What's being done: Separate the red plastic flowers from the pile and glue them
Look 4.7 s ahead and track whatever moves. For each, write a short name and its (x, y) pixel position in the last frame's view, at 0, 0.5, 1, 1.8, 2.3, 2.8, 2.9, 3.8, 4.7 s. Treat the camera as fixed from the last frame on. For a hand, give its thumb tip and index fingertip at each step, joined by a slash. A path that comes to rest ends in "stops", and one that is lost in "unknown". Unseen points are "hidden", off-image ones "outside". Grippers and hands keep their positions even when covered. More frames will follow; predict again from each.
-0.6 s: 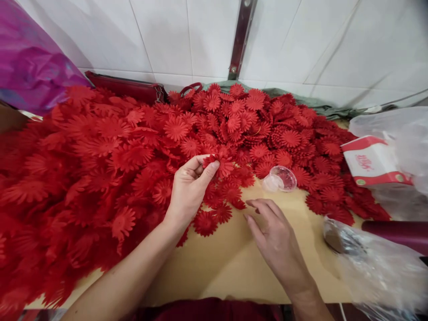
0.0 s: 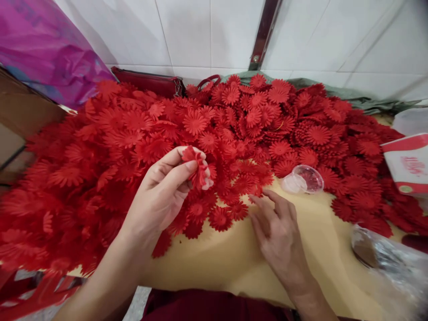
stack of red plastic flowers: (197, 168) (196, 196) (202, 174) (290, 275) (281, 194) (257, 180) (258, 177) (280, 193) hidden
left hand: (199, 158)/(199, 156) (201, 188)/(201, 185) (207, 172)/(206, 170) (280, 280)/(296, 293) (259, 177)/(261, 169) (252, 184)/(261, 166) (252, 178)/(259, 164) (258, 181)/(258, 177) (259, 180)/(253, 178)
right hand: (249, 213)/(247, 196) (244, 212)/(233, 197) (207, 218)/(203, 217) (240, 196)/(221, 188) (264, 184)/(253, 170) (254, 188)/(253, 167) (257, 185)/(254, 169) (271, 181)/(265, 179) (318, 196)/(310, 187)

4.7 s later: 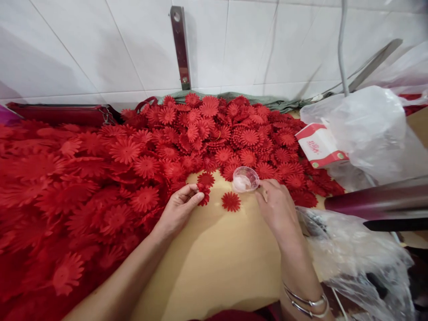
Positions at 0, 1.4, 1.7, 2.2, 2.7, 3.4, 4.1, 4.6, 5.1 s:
stack of red plastic flowers: hidden (242, 225) (233, 231) (222, 232) (227, 229) (235, 223) stops
layered red plastic flower: (203, 195) (210, 200) (207, 196) (213, 207) (214, 210) (217, 212) (220, 207) (218, 213) (219, 211)
left hand: (204, 195)/(202, 192) (212, 201)/(209, 201) (207, 196)/(205, 195) (216, 209)/(211, 206) (217, 210)/(215, 208) (220, 222)/(219, 202) (220, 215)/(224, 195) (220, 216)/(223, 210) (219, 215)/(221, 210)
right hand: (260, 191)/(254, 185) (241, 224)/(243, 224) (224, 241)/(233, 210) (226, 236)/(220, 235) (223, 237)/(219, 237) (223, 216)/(219, 200) (226, 213)/(223, 209) (225, 217)/(220, 213) (223, 217)/(222, 205)

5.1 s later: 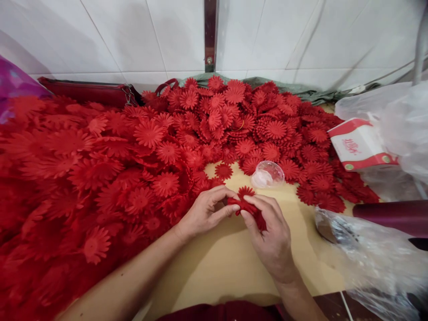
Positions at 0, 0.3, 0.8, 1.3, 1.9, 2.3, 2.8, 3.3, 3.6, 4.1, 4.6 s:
layered red plastic flower: (239, 204) (240, 205) (240, 203) (240, 208) (238, 213) (237, 207) (241, 210) (235, 198) (241, 200) (240, 202) (239, 210)
left hand: (240, 208)/(241, 203) (243, 211)/(243, 202) (239, 202)/(233, 198) (240, 206)/(236, 202) (242, 211)/(237, 207) (238, 203)/(231, 199) (241, 208)/(235, 207) (229, 193)/(229, 193) (237, 201)/(244, 203) (241, 201)/(235, 204) (244, 210)/(240, 211)
right hand: (244, 211)/(245, 198) (247, 209)/(244, 205) (246, 209)/(245, 203) (243, 211)/(242, 207) (244, 211)/(241, 210) (242, 210)/(243, 205) (246, 210)/(244, 209) (272, 203)/(270, 205) (267, 206)/(263, 206) (248, 215)/(252, 201) (246, 211)/(244, 207)

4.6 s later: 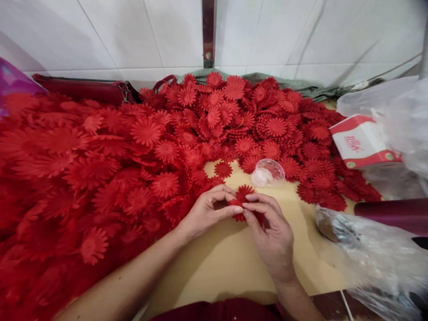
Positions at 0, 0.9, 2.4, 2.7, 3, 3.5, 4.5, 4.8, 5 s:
right hand: (246, 210)/(243, 206) (255, 207)/(252, 208) (243, 213)/(241, 206) (246, 210)/(246, 198) (244, 211)/(246, 198) (248, 214)/(246, 204) (245, 211)/(244, 203) (249, 208)/(247, 205) (252, 208)/(249, 206)

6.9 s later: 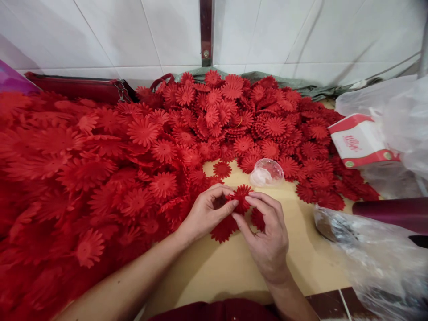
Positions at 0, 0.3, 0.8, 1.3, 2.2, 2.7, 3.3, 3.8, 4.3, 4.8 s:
layered red plastic flower: (237, 202) (236, 202) (232, 202) (242, 206) (244, 200) (238, 205) (237, 203) (232, 194) (237, 205) (231, 182)
red plastic flower: hidden hidden hidden hidden hidden hidden hidden (267, 198) (262, 201) (256, 204)
left hand: (239, 201)/(238, 200) (237, 204)/(240, 203) (241, 205)/(233, 208) (246, 215)/(242, 212) (239, 205)/(239, 204) (242, 206)/(243, 208) (245, 210)/(238, 213) (234, 195)/(235, 197) (241, 207)/(245, 206) (227, 191)/(232, 182)
right hand: (239, 210)/(245, 198) (244, 210)/(245, 200) (241, 211)/(241, 203) (250, 211)/(248, 209) (252, 211)/(257, 195) (250, 210)/(252, 200) (244, 212)/(244, 207) (275, 207)/(270, 206) (248, 211)/(247, 206) (260, 204)/(263, 200)

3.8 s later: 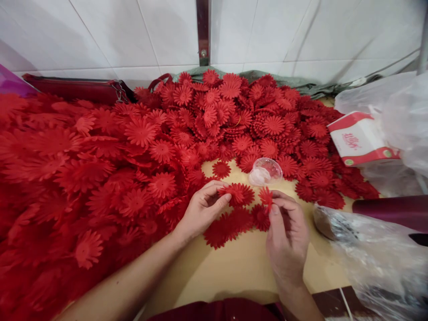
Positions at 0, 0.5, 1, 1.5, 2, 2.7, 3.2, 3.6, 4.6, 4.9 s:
stack of red plastic flowers: (261, 217) (262, 222) (255, 221) (249, 220) hidden hidden (261, 218) (261, 222) stops
layered red plastic flower: (231, 193) (235, 204) (229, 182) (222, 178) (275, 241) hidden hidden hidden hidden hidden
red plastic flower: (245, 194) (245, 194) (245, 194) (245, 194) (245, 194) (229, 204) hidden hidden hidden hidden
red plastic flower: (266, 197) (261, 200) (255, 203) hidden hidden hidden hidden hidden hidden hidden
red plastic flower: hidden hidden hidden hidden hidden hidden hidden (231, 187) (239, 199) (238, 200)
left hand: (233, 195)/(233, 197) (239, 207)/(244, 206) (226, 191)/(231, 182) (219, 184)/(210, 172) (253, 254)/(268, 255) (214, 184)/(208, 176) (254, 229)/(255, 220) (229, 192)/(218, 171) (242, 205)/(235, 186) (242, 204)/(233, 191)
right hand: (273, 207)/(269, 205) (247, 211)/(246, 205) (259, 204)/(262, 199) (243, 214)/(233, 204) (244, 217)/(238, 207) (250, 212)/(233, 205) (266, 208)/(258, 199) (252, 210)/(247, 202) (246, 208)/(245, 200) (243, 211)/(243, 203)

